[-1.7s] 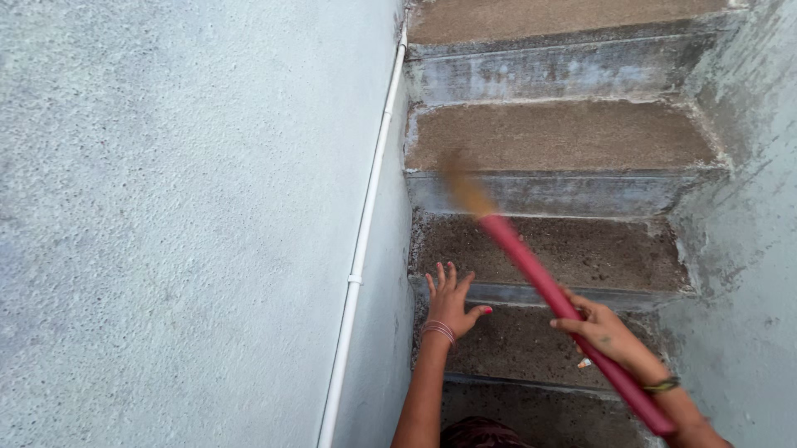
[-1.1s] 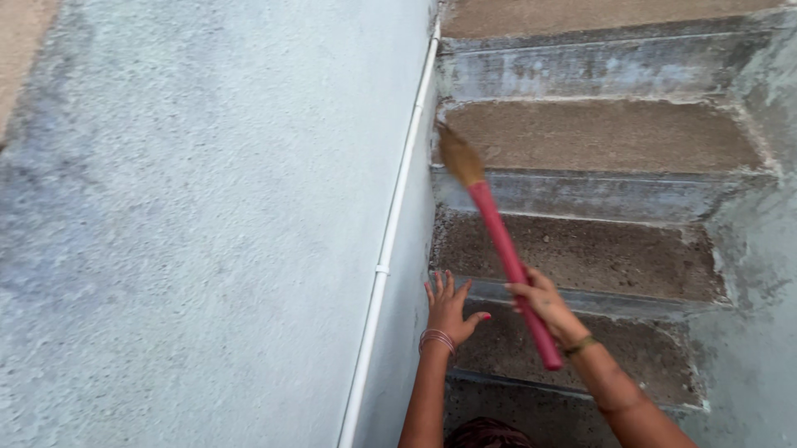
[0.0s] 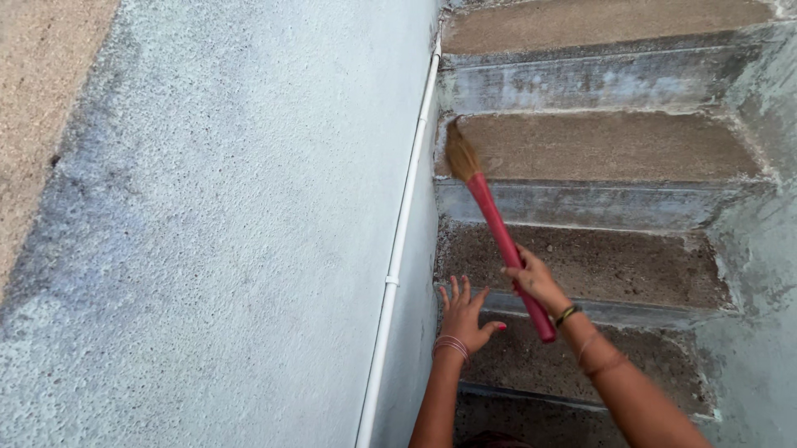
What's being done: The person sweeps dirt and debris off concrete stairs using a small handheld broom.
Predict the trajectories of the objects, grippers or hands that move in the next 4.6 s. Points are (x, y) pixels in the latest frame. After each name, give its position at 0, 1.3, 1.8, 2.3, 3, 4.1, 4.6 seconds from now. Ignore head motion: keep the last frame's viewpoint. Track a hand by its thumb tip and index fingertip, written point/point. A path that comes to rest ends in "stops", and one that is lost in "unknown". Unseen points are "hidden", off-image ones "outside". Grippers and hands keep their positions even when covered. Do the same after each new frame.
small grass broom with red handle: (496, 227) (650, 265) (707, 271) (720, 379) (692, 393) (682, 402) (692, 439)
left hand: (505, 326)/(486, 288) (539, 337)/(529, 296) (534, 339)/(522, 297) (543, 342)/(531, 298) (556, 356)/(548, 309) (560, 358)/(552, 314) (572, 361)/(567, 315)
right hand: (502, 271)/(513, 246) (621, 300)/(639, 284) (667, 309)/(678, 308) (700, 432)/(705, 430) outside/(703, 441) outside/(705, 447) outside

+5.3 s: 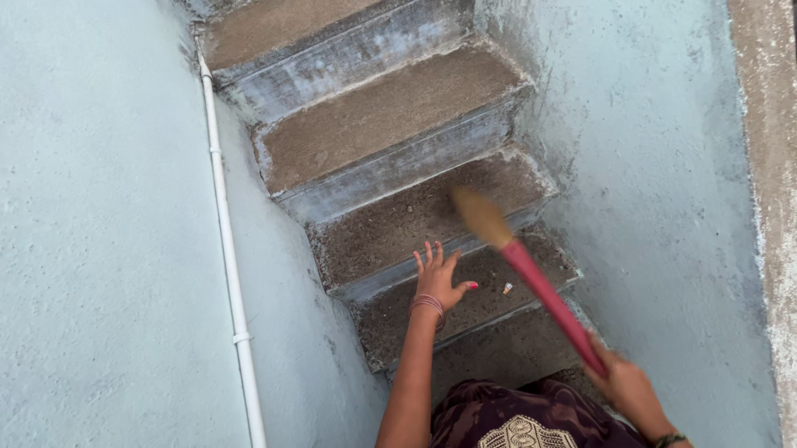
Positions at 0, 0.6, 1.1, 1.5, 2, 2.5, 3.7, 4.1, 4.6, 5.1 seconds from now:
small grass broom with red handle: (550, 299) (573, 288) (557, 278) (533, 273) (525, 274) (526, 287) (500, 278) (448, 333) (444, 312) (444, 300)
left hand: (476, 286)/(458, 250) (457, 301)/(439, 265) (456, 305)/(439, 270) (452, 304)/(435, 269) (449, 306)/(429, 273) (460, 292)/(431, 255) (447, 309)/(410, 275) (432, 321)/(392, 291) (414, 329)/(373, 304) (417, 329)/(377, 306)
right hand: (586, 368)/(591, 329) (590, 346)/(602, 311) (574, 331)/(583, 295) (572, 328)/(573, 291) (571, 326)/(569, 290) (573, 353)/(573, 315) (533, 339)/(533, 296) (489, 371)/(476, 336) (486, 358)/(476, 321) (478, 344)/(470, 307)

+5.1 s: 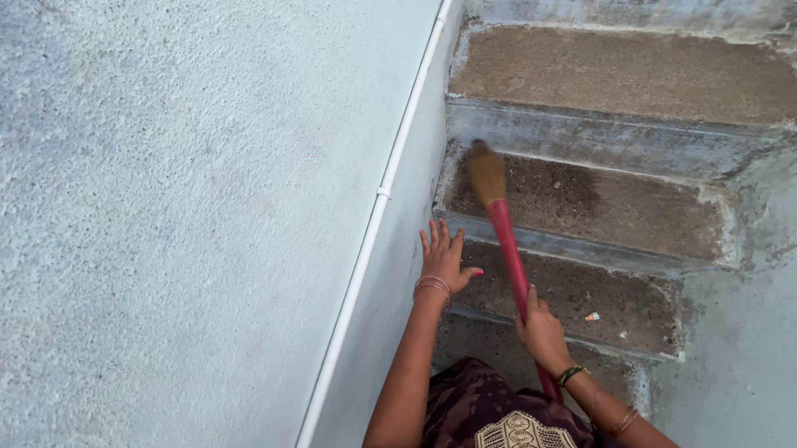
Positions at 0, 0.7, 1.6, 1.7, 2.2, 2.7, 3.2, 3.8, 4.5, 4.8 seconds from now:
small grass broom with red handle: (514, 264) (500, 285) (511, 302) (505, 304) (538, 307) (562, 303) (559, 315) (536, 273) (522, 270) (494, 266)
left hand: (481, 271)/(459, 227) (485, 275)/(464, 229) (484, 284)/(462, 239) (485, 292)/(466, 247) stops
right hand: (518, 320)/(534, 286) (514, 329)/(526, 299) (534, 362)/(544, 327) (528, 359)/(539, 327) (540, 351)/(559, 320) (569, 359)/(584, 330) (563, 365)/(581, 339) (533, 315)/(542, 305) (509, 299)/(511, 303) (504, 289)/(500, 295)

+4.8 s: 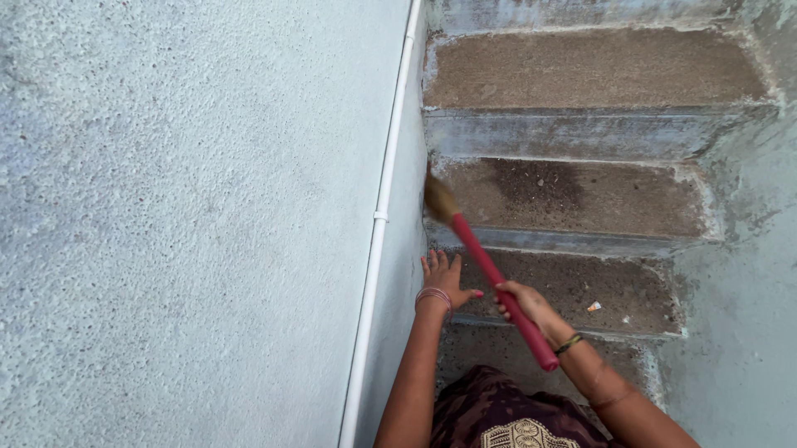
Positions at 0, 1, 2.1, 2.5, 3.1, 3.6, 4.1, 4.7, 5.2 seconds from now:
small grass broom with red handle: (484, 264) (484, 267) (484, 298) (495, 299) (519, 321) (544, 331) (569, 313) (571, 297) (556, 274)
left hand: (482, 295)/(455, 253) (483, 295)/(458, 252) (475, 297)/(451, 245) (475, 299)/(454, 245) (481, 300)/(460, 244) (481, 296)/(458, 242) (482, 297)/(460, 244) (486, 299)/(469, 242) (493, 302)/(479, 244)
right hand: (498, 284)/(494, 291) (494, 293)/(489, 297) (495, 312)/(493, 307) (508, 316)/(508, 310) (533, 344)/(535, 336) (571, 373)/(570, 368) (580, 341)/(572, 342) (577, 320)/(566, 325) (559, 290)/(549, 303)

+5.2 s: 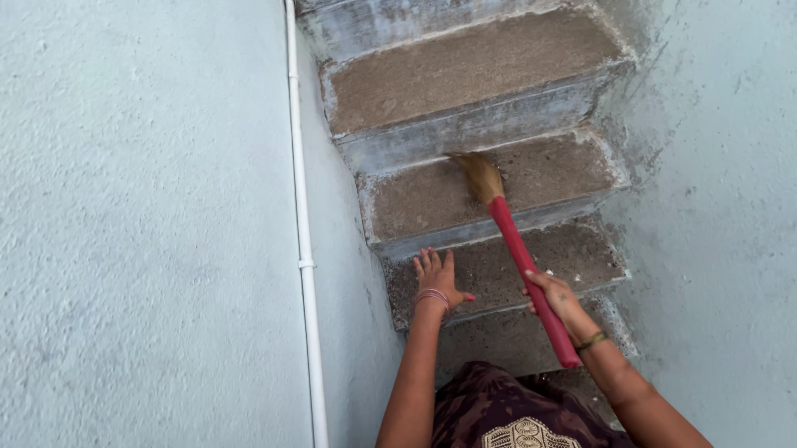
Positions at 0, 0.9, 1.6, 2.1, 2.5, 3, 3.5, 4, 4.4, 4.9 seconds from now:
small grass broom with red handle: (522, 256) (551, 257) (620, 266) (620, 283) (600, 256) (603, 256) (610, 254) (594, 275) (551, 261) (604, 254)
left hand: (474, 300)/(446, 249) (476, 293)/(454, 241) (484, 286)/(459, 235) (488, 287)/(463, 237) (489, 289)/(466, 237) (491, 288)/(467, 238) (498, 283)/(474, 232) (505, 285)/(481, 233) (505, 284)/(481, 232) (497, 283)/(472, 232)
right hand: (527, 271)/(524, 286) (559, 296)/(566, 277) (684, 351)/(682, 310) (663, 361)/(667, 321) (622, 312)/(631, 278) (620, 314)/(633, 280) (610, 306)/(629, 276) (603, 327)/(616, 293) (562, 312)/(571, 276) (600, 298)/(616, 274)

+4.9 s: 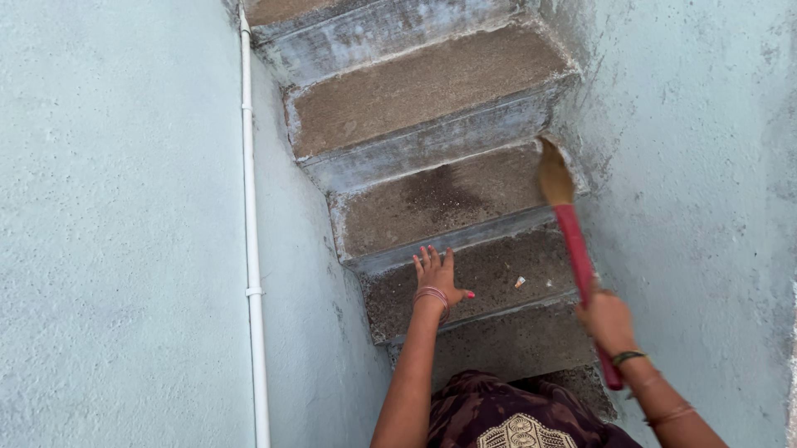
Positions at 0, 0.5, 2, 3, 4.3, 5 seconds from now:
small grass broom with red handle: (580, 258) (565, 263) (540, 275) (515, 249) (478, 206) (442, 247)
left hand: (474, 296)/(447, 247) (467, 292)/(439, 244) (409, 317)/(385, 276) (326, 311)/(287, 276) (322, 288)/(290, 279) (328, 283)/(300, 279)
right hand: (580, 303)/(594, 277) (587, 323)/(593, 294) (584, 342)/(585, 304) (569, 300)/(555, 264) (526, 231)/(505, 208) (489, 252)/(462, 240)

